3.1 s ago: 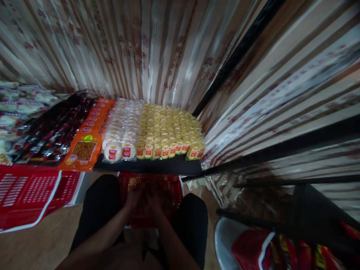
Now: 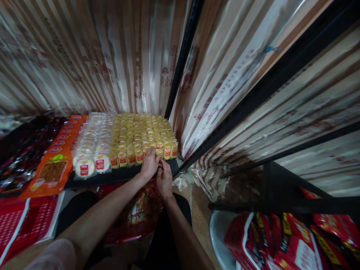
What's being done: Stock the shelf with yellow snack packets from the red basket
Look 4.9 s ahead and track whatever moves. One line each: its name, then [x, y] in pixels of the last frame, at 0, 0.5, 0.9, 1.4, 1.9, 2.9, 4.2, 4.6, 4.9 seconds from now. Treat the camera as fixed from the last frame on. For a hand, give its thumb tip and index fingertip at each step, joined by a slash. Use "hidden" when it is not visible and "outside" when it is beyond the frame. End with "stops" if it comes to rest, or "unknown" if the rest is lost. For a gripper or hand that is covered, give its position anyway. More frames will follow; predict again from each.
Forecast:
left hand: [158, 156]/[159, 150] [160, 154]/[159, 144] [159, 153]/[161, 146] [158, 156]/[159, 151] [159, 156]/[160, 150] [159, 157]/[159, 149] [127, 188]/[125, 185] unknown
right hand: [161, 169]/[159, 159] [162, 167]/[161, 156] [163, 165]/[161, 154] [166, 164]/[169, 153] [167, 162]/[167, 152] [165, 163]/[163, 155] unknown

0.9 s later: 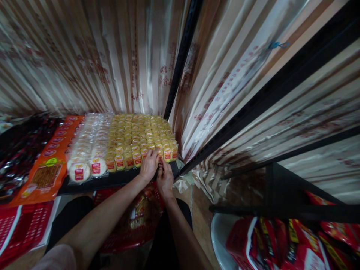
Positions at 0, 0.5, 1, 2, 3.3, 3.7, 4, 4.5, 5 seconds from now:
left hand: [158, 156]/[159, 149] [157, 160]/[158, 154] [158, 159]/[158, 153] [157, 160]/[158, 151] [125, 192]/[123, 188] unknown
right hand: [161, 169]/[160, 157] [165, 168]/[168, 156] [166, 166]/[166, 155] [164, 166]/[162, 158] unknown

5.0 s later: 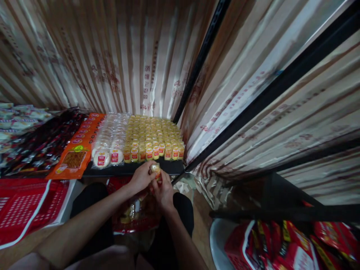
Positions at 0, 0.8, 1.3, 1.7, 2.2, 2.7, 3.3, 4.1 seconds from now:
yellow snack packet with red label: [155, 171] [164, 157] [163, 155] [162, 154] stops
left hand: [155, 173]/[156, 164] [155, 161]/[161, 155] [155, 164]/[160, 158] stops
right hand: [156, 179]/[159, 168] [163, 163]/[167, 157] [162, 161]/[167, 158] [161, 159]/[164, 156] stops

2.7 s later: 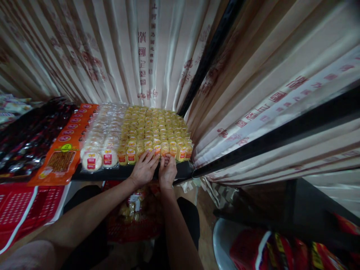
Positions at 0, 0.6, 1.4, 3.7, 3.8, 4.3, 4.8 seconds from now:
yellow snack packet with red label: hidden hidden hidden hidden hidden [152, 197] [158, 184]
left hand: [155, 168]/[162, 161] [155, 167]/[162, 160] [155, 167]/[161, 160] [147, 191]/[150, 190] [145, 194]/[148, 190] [151, 194]/[152, 188] [154, 180]/[154, 174]
right hand: [164, 158]/[165, 156] [164, 157]/[165, 155] [164, 158]/[164, 156] [148, 190]/[148, 189] [150, 193]/[149, 192] [158, 191]/[157, 189] [156, 192]/[161, 183]

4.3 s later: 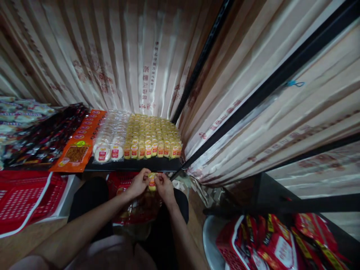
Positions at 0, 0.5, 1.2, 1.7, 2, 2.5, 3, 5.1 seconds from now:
yellow snack packet with red label: [152, 181] [157, 171] [158, 156] [156, 152] [155, 152] [155, 150] [156, 150] [155, 152]
left hand: [151, 179]/[151, 175] [154, 169]/[154, 164] [152, 162]/[155, 157] [151, 163]/[156, 157] [150, 162]/[154, 155] [152, 162]/[154, 152] [153, 161]/[154, 152] [147, 180]/[150, 186]
right hand: [156, 177]/[155, 176] [155, 177]/[159, 171] [157, 161]/[161, 157] [156, 158]/[158, 154] [157, 157]/[158, 155] [157, 156]/[157, 156] [156, 156]/[157, 156] [144, 181]/[146, 179]

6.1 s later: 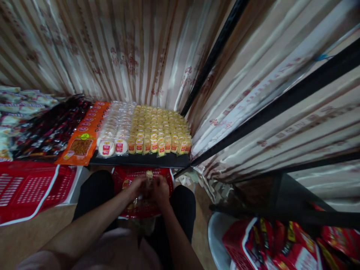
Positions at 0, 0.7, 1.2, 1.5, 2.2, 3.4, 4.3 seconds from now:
yellow snack packet with red label: [149, 178] [157, 175] [163, 173] [165, 169] [172, 158] [169, 150] [169, 150]
left hand: [150, 179]/[151, 177] [152, 176]/[155, 175] [161, 176]/[163, 166] [164, 175]/[166, 165] [171, 159]/[169, 148] [159, 160]/[166, 154] [156, 161]/[163, 151]
right hand: [156, 180]/[154, 177] [163, 183]/[164, 178] [172, 175]/[173, 168] [173, 173]/[173, 168] [173, 164]/[176, 159] [170, 155]/[173, 153] [169, 155]/[173, 151]

